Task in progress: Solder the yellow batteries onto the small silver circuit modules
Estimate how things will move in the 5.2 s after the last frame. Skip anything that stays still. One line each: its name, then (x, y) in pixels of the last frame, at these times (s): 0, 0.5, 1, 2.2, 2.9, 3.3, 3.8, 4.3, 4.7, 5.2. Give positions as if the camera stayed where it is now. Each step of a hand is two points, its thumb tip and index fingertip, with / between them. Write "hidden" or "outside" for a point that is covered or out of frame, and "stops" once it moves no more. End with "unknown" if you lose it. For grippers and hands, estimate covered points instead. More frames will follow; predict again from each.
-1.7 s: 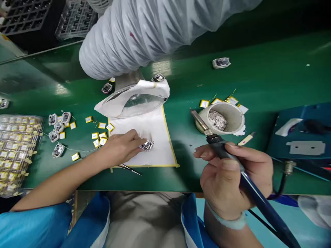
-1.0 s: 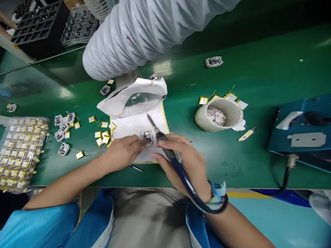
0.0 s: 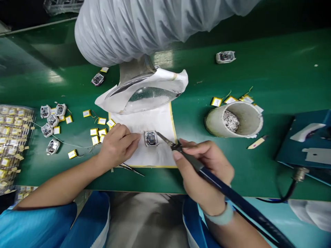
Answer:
dark blue soldering iron: (206, 174) (192, 170) (192, 170) (191, 169) (198, 181) (194, 171) stops
black metal tweezers: (130, 169) (130, 169) (130, 169) (130, 169) hidden hidden hidden hidden (117, 127) (113, 125)
thin solder wire: (83, 146) (85, 144) (85, 144) (85, 145) (131, 152) stops
small yellow battery: (111, 123) (111, 123) (111, 123) (111, 123) (111, 123) (110, 124) (110, 125) (134, 136) (136, 136) (137, 135)
left hand: (138, 136)/(140, 136) (139, 135)/(140, 137) (139, 136)/(140, 138) (140, 135)/(141, 137) (136, 178)/(142, 175) (107, 129)/(113, 125) (108, 127)/(109, 123) (128, 134)/(127, 133) (127, 128)/(132, 120) (133, 127)/(132, 124)
right hand: (177, 149)/(186, 154) (165, 149)/(171, 153) (165, 148)/(171, 152) (165, 148)/(171, 152) (169, 157)/(179, 150) (171, 153)/(177, 147) (169, 153)/(175, 147) (171, 149)/(177, 146) stops

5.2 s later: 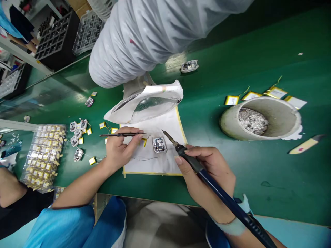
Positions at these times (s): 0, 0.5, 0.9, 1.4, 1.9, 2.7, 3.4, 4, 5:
dark blue soldering iron: (204, 176) (202, 177) (202, 181) (198, 181) (202, 182) (204, 181) (199, 181) (204, 182) (199, 182)
black metal tweezers: (123, 134) (128, 134) (135, 138) (137, 139) (137, 139) (137, 140) (136, 141) (133, 142) (137, 140)
left hand: (140, 135)/(139, 133) (144, 134)/(142, 135) (152, 140)/(151, 140) (152, 141)/(152, 140) (152, 141)/(151, 142) (151, 141)/(149, 146) (152, 141)/(152, 144) (149, 143)/(149, 140) (152, 140)/(152, 140)
right hand: (176, 154)/(184, 154) (175, 154)/(183, 154) (174, 157)/(182, 161) (172, 158)/(179, 163) (173, 157)/(180, 162) (175, 156)/(182, 161) (173, 157)/(179, 161) (176, 156)/(183, 161) (171, 157)/(177, 161)

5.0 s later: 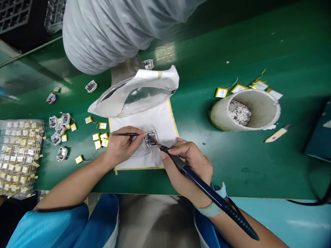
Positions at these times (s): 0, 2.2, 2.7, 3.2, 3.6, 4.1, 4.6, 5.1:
dark blue soldering iron: (191, 174) (205, 174) (203, 174) (202, 174) (201, 174) (196, 175) (197, 176) (194, 176)
black metal tweezers: (128, 134) hidden (157, 150) (138, 146) (137, 151) (140, 151) stops
thin solder wire: (91, 161) (91, 161) (91, 161) (89, 162) (91, 153) (91, 157) stops
small silver circuit module: (91, 86) (117, 142) (152, 145) stops
left hand: (144, 134)/(144, 135) (116, 143)/(117, 133) (156, 161)/(149, 145) (134, 149)/(141, 145) (133, 143)/(140, 140) (136, 146)/(140, 145) (138, 147)/(141, 146) (140, 147)/(141, 147)
right hand: (164, 151)/(170, 155) (176, 149)/(184, 150) unknown

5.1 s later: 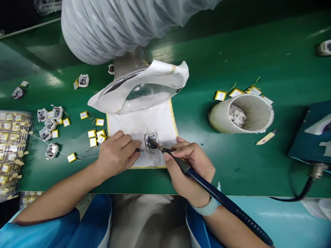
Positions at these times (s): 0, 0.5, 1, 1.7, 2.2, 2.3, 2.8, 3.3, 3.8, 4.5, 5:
dark blue soldering iron: (195, 176) (198, 176) (203, 177) (202, 177) (198, 173) (198, 173) (200, 177) (198, 178) (200, 177) (197, 177) (194, 177)
black metal tweezers: (141, 150) (139, 161) (105, 131) (121, 146) (113, 132) (115, 129) (120, 130) (126, 135) stops
small yellow battery: (99, 122) (99, 122) (111, 130) (139, 148) (136, 146) (136, 146) (137, 146) (139, 148) stops
left hand: (139, 145)/(140, 146) (135, 154)/(136, 153) (93, 130)/(102, 125) (124, 145)/(134, 139) (129, 132)/(128, 134) (132, 132)/(131, 132) (138, 132)/(136, 134) (145, 137)/(144, 140) (142, 136)/(142, 138) (142, 136)/(142, 136) (143, 138)/(145, 135)
right hand: (167, 153)/(173, 159) (169, 153)/(176, 158) (172, 150)/(180, 155) (172, 151)/(179, 155) (169, 150)/(176, 152) (169, 150)/(176, 153) (169, 152)/(177, 157) (167, 154)/(175, 159) (169, 153)/(178, 159) (167, 153)/(175, 157) (165, 154)/(173, 158)

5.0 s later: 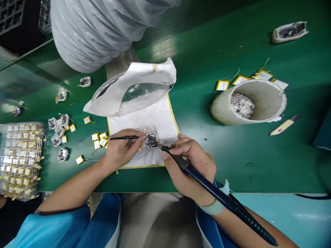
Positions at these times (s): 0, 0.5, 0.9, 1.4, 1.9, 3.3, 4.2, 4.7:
dark blue soldering iron: (194, 174) (204, 176) (204, 177) (205, 177) (201, 174) (214, 176) (206, 171) (275, 204)
black metal tweezers: (126, 138) (113, 138) (113, 139) (114, 140) (125, 130) (152, 151) (151, 145) (150, 142)
small silver circuit module: (152, 140) (152, 140) (152, 140) (152, 140) (152, 140) (146, 147) (73, 96) (73, 96)
small silver circuit module: (85, 81) (85, 81) (85, 81) (85, 81) (85, 81) (85, 81) (71, 107) (150, 139)
small yellow battery: (140, 148) (137, 147) (137, 147) (137, 147) (140, 145) hidden (59, 97) (59, 97)
left hand: (143, 137)/(144, 135) (133, 136)/(132, 134) (130, 136)/(127, 140) (134, 137)/(130, 145) (143, 133)/(141, 133) (146, 153)/(146, 142) (74, 113)/(74, 109) (155, 151)/(147, 141)
right hand: (165, 152)/(172, 156) (171, 151)/(179, 156) (170, 152)/(179, 158) (171, 150)/(180, 156) (169, 151)/(178, 155) (180, 150)/(188, 153) (176, 149)/(183, 152) (225, 157)/(245, 160)

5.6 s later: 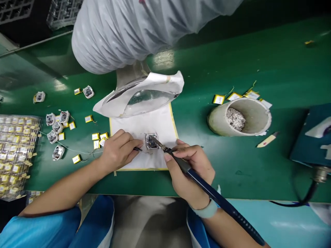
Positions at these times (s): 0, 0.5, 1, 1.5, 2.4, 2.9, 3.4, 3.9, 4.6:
dark blue soldering iron: (194, 176) (191, 174) (191, 175) (184, 175) (195, 173) (195, 175) (193, 175) (194, 175) (193, 177)
black metal tweezers: (138, 148) (140, 148) (141, 148) (144, 176) (125, 144) (125, 133) (126, 146) stops
thin solder wire: (88, 152) (90, 151) (89, 152) (89, 160) (129, 163) stops
small yellow battery: (88, 118) (88, 118) (88, 118) (88, 118) (132, 144) (134, 143) hidden hidden hidden
left hand: (138, 144)/(143, 143) (140, 143)/(142, 143) (140, 143)/(142, 144) (144, 168)/(141, 166) (127, 144)/(130, 141) (132, 132)/(138, 125) (142, 141)/(147, 139) (143, 139)/(146, 136) (145, 144)/(149, 141)
right hand: (167, 153)/(173, 157) (165, 153)/(172, 157) (165, 153)/(171, 157) (159, 155)/(168, 155) (171, 150)/(179, 150) (167, 151)/(177, 153) (167, 152)/(175, 156) (167, 152)/(176, 156) (166, 155)/(175, 160)

